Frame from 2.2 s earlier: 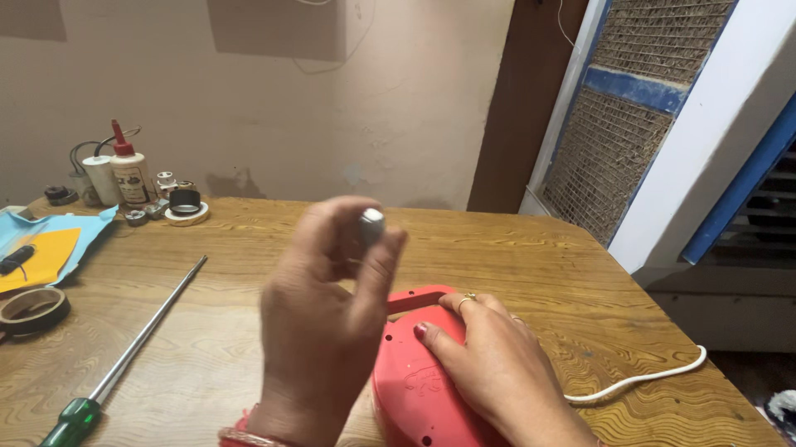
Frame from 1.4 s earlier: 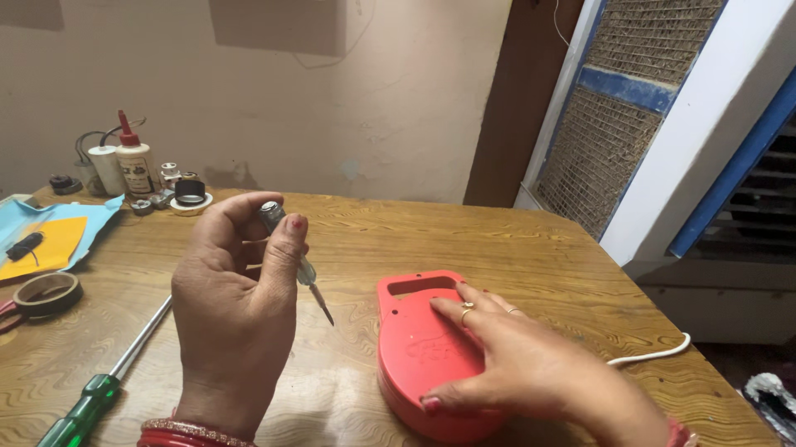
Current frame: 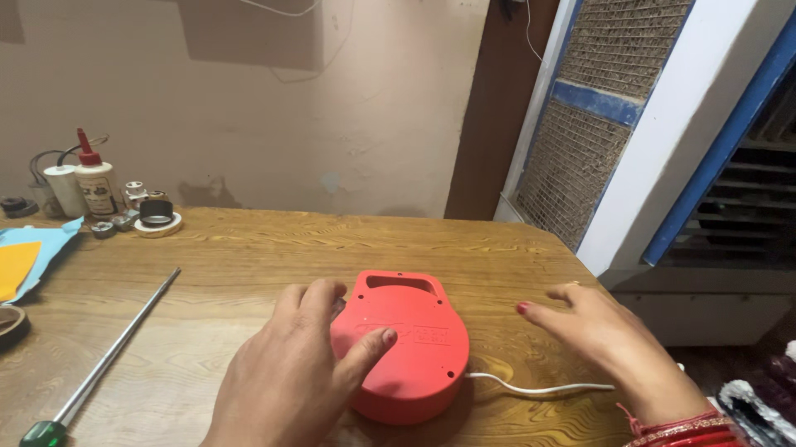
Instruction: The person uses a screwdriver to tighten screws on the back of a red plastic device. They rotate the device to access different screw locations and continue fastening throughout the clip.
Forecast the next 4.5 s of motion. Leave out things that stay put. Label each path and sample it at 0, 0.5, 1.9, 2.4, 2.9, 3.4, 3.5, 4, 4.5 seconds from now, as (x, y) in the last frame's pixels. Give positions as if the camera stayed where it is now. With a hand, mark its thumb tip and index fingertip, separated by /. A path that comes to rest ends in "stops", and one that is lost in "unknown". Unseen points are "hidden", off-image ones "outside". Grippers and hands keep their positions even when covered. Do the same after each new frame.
red plastic extension cord reel: (400, 345) (397, 344) (398, 343) (368, 343) (348, 343) (348, 341) (350, 342) (354, 341) (356, 340)
small clear-handled tester screwdriver: (338, 307) (335, 326) (327, 325) (289, 317) (265, 317) (272, 325) (271, 326) (284, 321) (279, 317)
white power cord: (572, 387) (587, 385) (549, 411) (510, 395) (546, 327) (545, 324) (544, 325) (586, 366) (586, 366)
left hand: (383, 334)/(336, 291) (378, 356)/(330, 333) (369, 356)/(328, 328) (325, 341)/(299, 320) (293, 328)/(277, 306) (302, 327)/(268, 312) (305, 329)/(264, 317) (319, 347)/(282, 324) (315, 336)/(286, 298)
right hand: (528, 310)/(562, 293) (647, 353)/(659, 345) (475, 277)/(451, 257) (463, 299)/(458, 280) (465, 325)/(454, 306) (442, 322)/(447, 301) (436, 316)/(444, 296) (435, 312)/(447, 332) (427, 309)/(434, 308)

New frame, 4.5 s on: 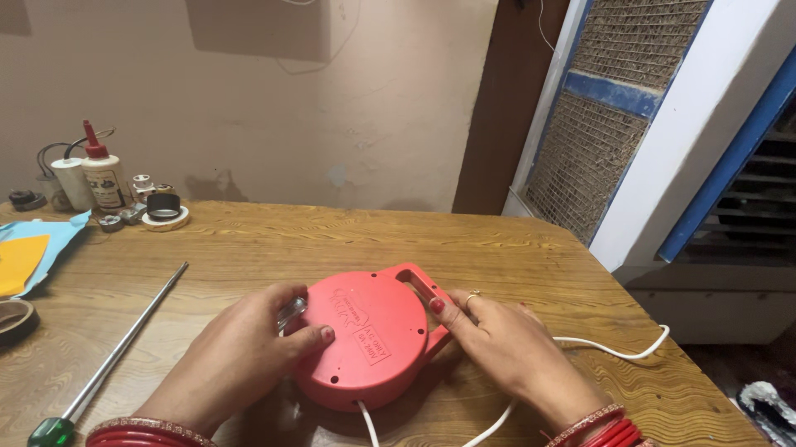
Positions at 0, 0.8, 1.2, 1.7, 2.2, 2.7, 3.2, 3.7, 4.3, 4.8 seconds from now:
red plastic extension cord reel: (367, 335) (384, 343) (399, 357) (399, 353) (395, 354) stops
small clear-handled tester screwdriver: (290, 312) (304, 314) (332, 321) (286, 263) (258, 228) (306, 265) (314, 246) (338, 236) hidden hidden
left hand: (326, 331)/(296, 292) (349, 328)/(324, 286) (374, 341)/(353, 293) (291, 261)/(298, 271) (277, 232)/(269, 220) (302, 237)/(282, 212) (329, 242)/(314, 225) (348, 243)/(341, 203) (353, 228)/(350, 195) (360, 235)/(360, 197)
right hand: (439, 305)/(445, 303) (470, 305)/(486, 314) (412, 334)/(431, 288) (371, 371)/(401, 285) (343, 383)/(383, 295) (344, 386)/(382, 295) (341, 386)/(381, 298) (350, 385)/(380, 298) (343, 389)/(381, 304) (338, 386)/(369, 307)

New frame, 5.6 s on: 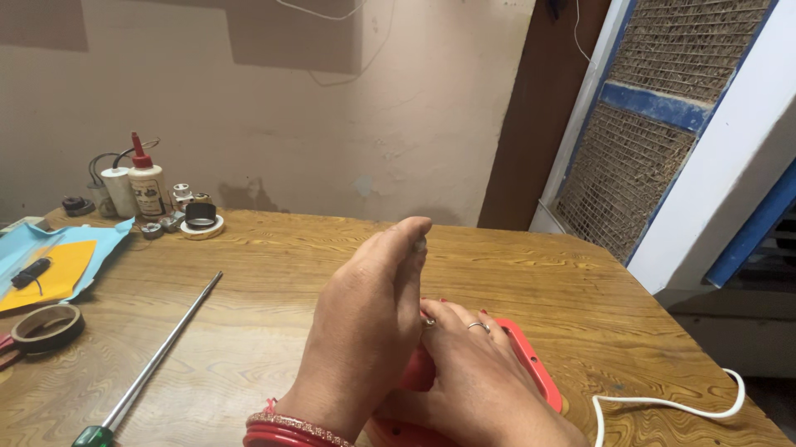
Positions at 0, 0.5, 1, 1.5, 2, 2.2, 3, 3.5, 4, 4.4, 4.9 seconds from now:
small clear-handled tester screwdriver: (419, 246) (393, 246) (422, 243) (412, 249) (386, 231) (390, 233) (406, 241) (401, 246) (396, 250) (393, 254) (385, 251)
left hand: (414, 254)/(420, 224) (411, 248)/(398, 221) (420, 250)/(417, 223) (429, 248)/(421, 229) (399, 232)/(395, 211) (401, 235)/(402, 210) (420, 240)/(413, 222) (399, 240)/(395, 218) (407, 244)/(409, 219) (423, 248)/(399, 230) (398, 242)/(395, 210)
right hand: (381, 411)/(399, 325) (374, 407)/(400, 315) (376, 406)/(399, 328) (376, 407)/(404, 316) (377, 405)/(416, 313) (376, 401)/(411, 311) (370, 405)/(401, 313) (371, 405)/(406, 311) (382, 411)/(409, 332) (372, 406)/(408, 306) (379, 402)/(402, 311)

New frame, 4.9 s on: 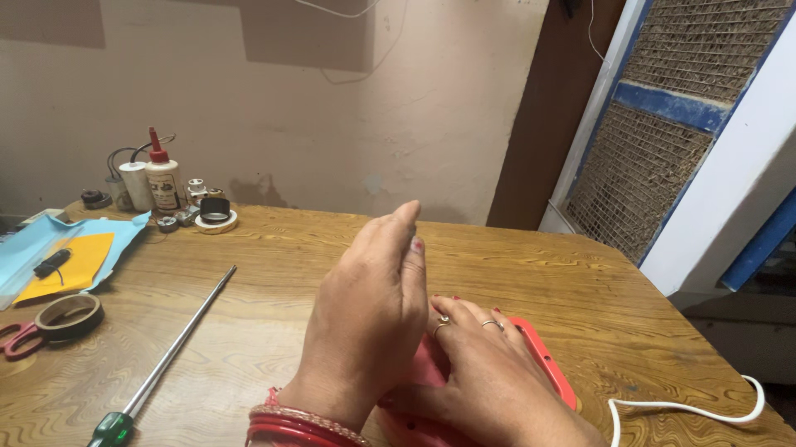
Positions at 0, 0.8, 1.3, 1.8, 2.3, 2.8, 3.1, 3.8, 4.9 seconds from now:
left hand: (415, 241)/(412, 208) (418, 238)/(397, 227) (411, 245)/(391, 216) (399, 243)/(401, 204) (426, 252)/(407, 229) (423, 254)/(411, 213) (405, 251)/(414, 209) (422, 247)/(400, 219) (435, 257)/(426, 221)

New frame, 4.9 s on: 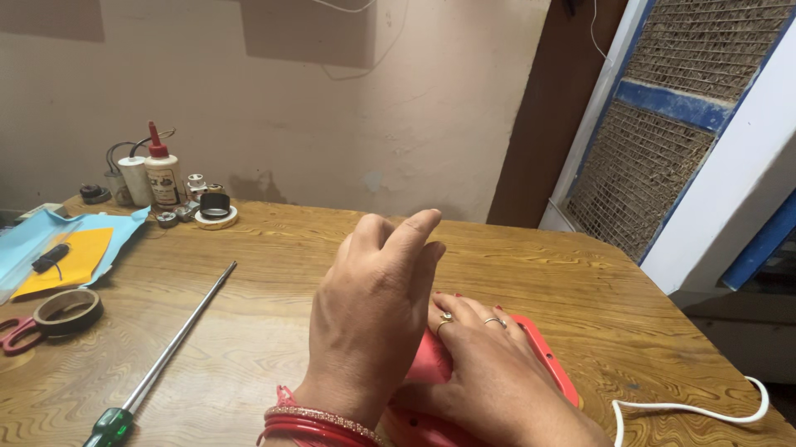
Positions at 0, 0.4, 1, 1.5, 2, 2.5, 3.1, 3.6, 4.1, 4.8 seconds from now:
small clear-handled tester screwdriver: hidden hidden (400, 246) (393, 236) (411, 249) (403, 229) (398, 250) (390, 233) (411, 238) (411, 242)
left hand: (439, 252)/(430, 215) (423, 251)/(431, 214) (431, 243)/(405, 233) (409, 239)/(392, 210) (437, 243)/(420, 214) (406, 234)/(407, 204) (423, 249)/(404, 222) (394, 238)/(388, 199) (419, 249)/(420, 215) (427, 243)/(419, 214)
right hand: (391, 400)/(413, 298) (384, 395)/(408, 298) (398, 394)/(429, 306) (392, 393)/(426, 306) (389, 399)/(422, 304) (397, 393)/(426, 305) (391, 394)/(426, 303) (392, 393)/(430, 306) (399, 396)/(425, 303) (388, 398)/(414, 305)

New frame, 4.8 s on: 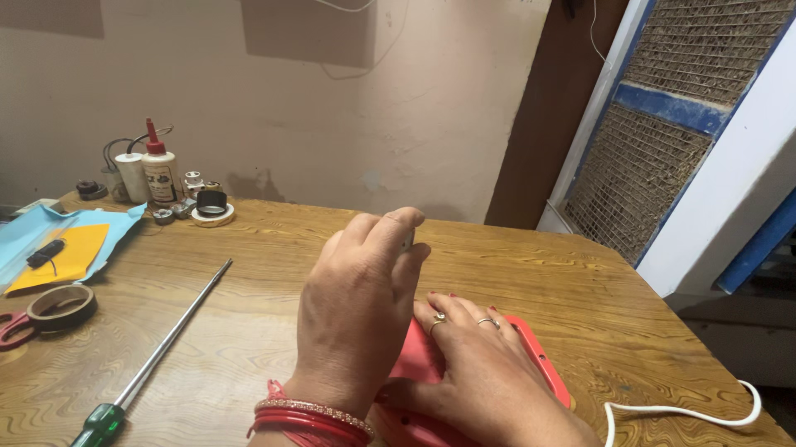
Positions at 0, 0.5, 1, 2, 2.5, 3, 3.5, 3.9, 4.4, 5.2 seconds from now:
small clear-handled tester screwdriver: (407, 242) (424, 239) (409, 246) (407, 235) (402, 239) (397, 243) (392, 247) (421, 236) (413, 241) hidden
left hand: (423, 244)/(414, 215) (422, 246)/(425, 216) (430, 248)/(405, 230) (419, 240)/(404, 223) (440, 247)/(425, 229) (428, 238)/(422, 214) (422, 236)/(403, 221) (424, 239)/(423, 206) (430, 245)/(413, 225) (434, 222)/(428, 212)
right hand: (381, 399)/(410, 306) (382, 396)/(407, 316) (383, 397)/(415, 302) (387, 396)/(417, 298) (379, 392)/(404, 303) (381, 393)/(414, 305) (386, 398)/(421, 307) (390, 380)/(410, 319) (392, 398)/(417, 304) (375, 397)/(396, 307)

